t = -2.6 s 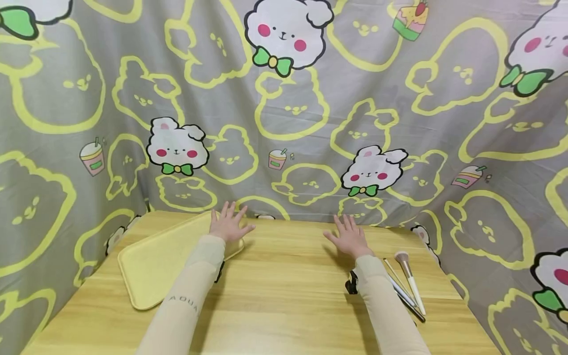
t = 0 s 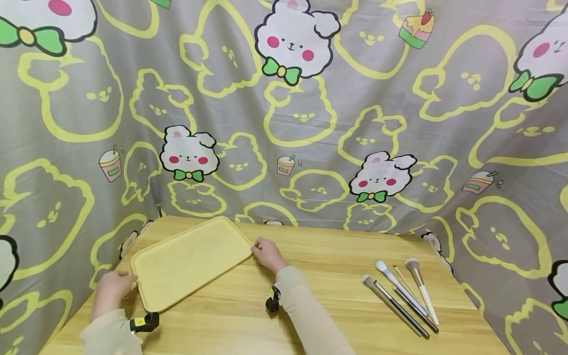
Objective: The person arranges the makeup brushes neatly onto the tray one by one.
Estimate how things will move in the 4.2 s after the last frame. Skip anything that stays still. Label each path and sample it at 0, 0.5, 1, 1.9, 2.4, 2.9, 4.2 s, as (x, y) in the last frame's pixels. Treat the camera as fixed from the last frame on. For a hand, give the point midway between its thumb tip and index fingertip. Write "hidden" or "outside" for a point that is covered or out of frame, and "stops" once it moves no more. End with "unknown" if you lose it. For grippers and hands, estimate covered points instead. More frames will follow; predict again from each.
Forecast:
yellow rectangular tray: (193, 262) (193, 262) (200, 264) (234, 265) (257, 267) (275, 270) (290, 275)
right hand: (252, 252) (252, 251) (259, 256) (290, 273) (314, 286) (333, 299) (350, 306)

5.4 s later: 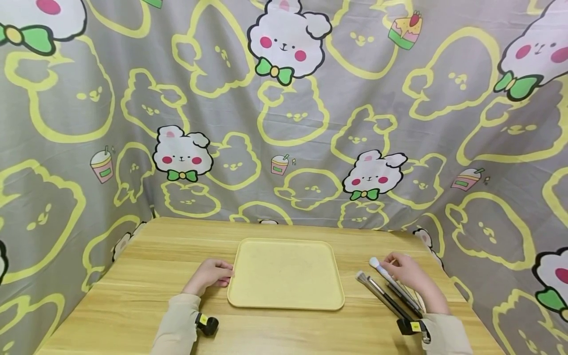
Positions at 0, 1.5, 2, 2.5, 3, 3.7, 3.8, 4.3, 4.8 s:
large white-handled makeup brush with brown bristles: hidden (416, 285) (416, 284) (417, 283) (414, 275) (409, 262) (406, 260) (386, 253) (363, 250)
right hand: (384, 267) (419, 286) stops

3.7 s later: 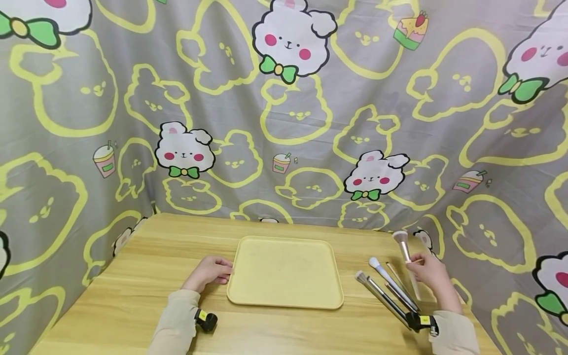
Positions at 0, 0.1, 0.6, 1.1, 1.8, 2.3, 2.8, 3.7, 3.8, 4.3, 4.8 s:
large white-handled makeup brush with brown bristles: (409, 263) (406, 261) (387, 254) (363, 250) (339, 253) (333, 263) (330, 268) stops
right hand: (412, 265) (409, 263) (389, 255) (364, 251) (340, 254) (335, 264) (333, 270) (330, 272) stops

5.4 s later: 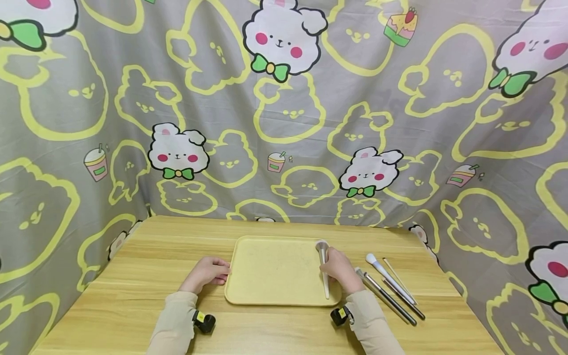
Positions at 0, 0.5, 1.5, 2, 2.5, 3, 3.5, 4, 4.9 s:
lavender makeup brush with white bristles: (390, 279) (390, 279) (390, 279) (390, 279) (389, 277) (389, 278) (389, 278) (388, 276) (388, 267)
right hand: (326, 266) (335, 259) (381, 253) (386, 263) (385, 270) (384, 273) (384, 274) (385, 271) (386, 260)

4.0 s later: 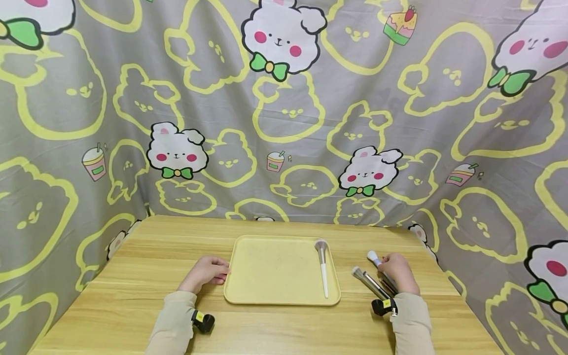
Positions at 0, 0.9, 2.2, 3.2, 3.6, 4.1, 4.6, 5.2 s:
lavender makeup brush with white bristles: (388, 275) (388, 267) (354, 252) (321, 251) (316, 254) (313, 259) (312, 261) (311, 265)
right hand: (384, 270) (386, 259) (353, 244) (322, 241) (316, 246) (313, 251) (311, 254) (311, 257)

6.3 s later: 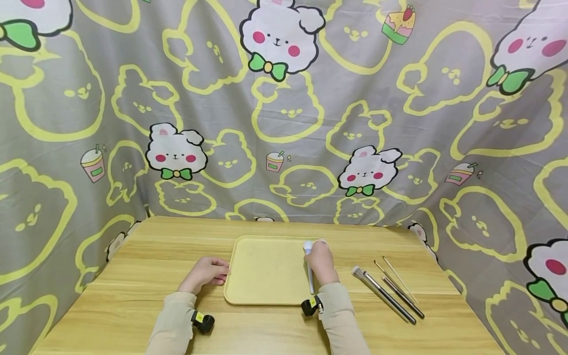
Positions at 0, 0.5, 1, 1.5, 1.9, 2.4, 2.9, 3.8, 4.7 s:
right hand: (311, 257) (311, 257) (311, 257) (311, 257) (311, 255) (313, 255) (319, 249) (339, 243) (370, 252)

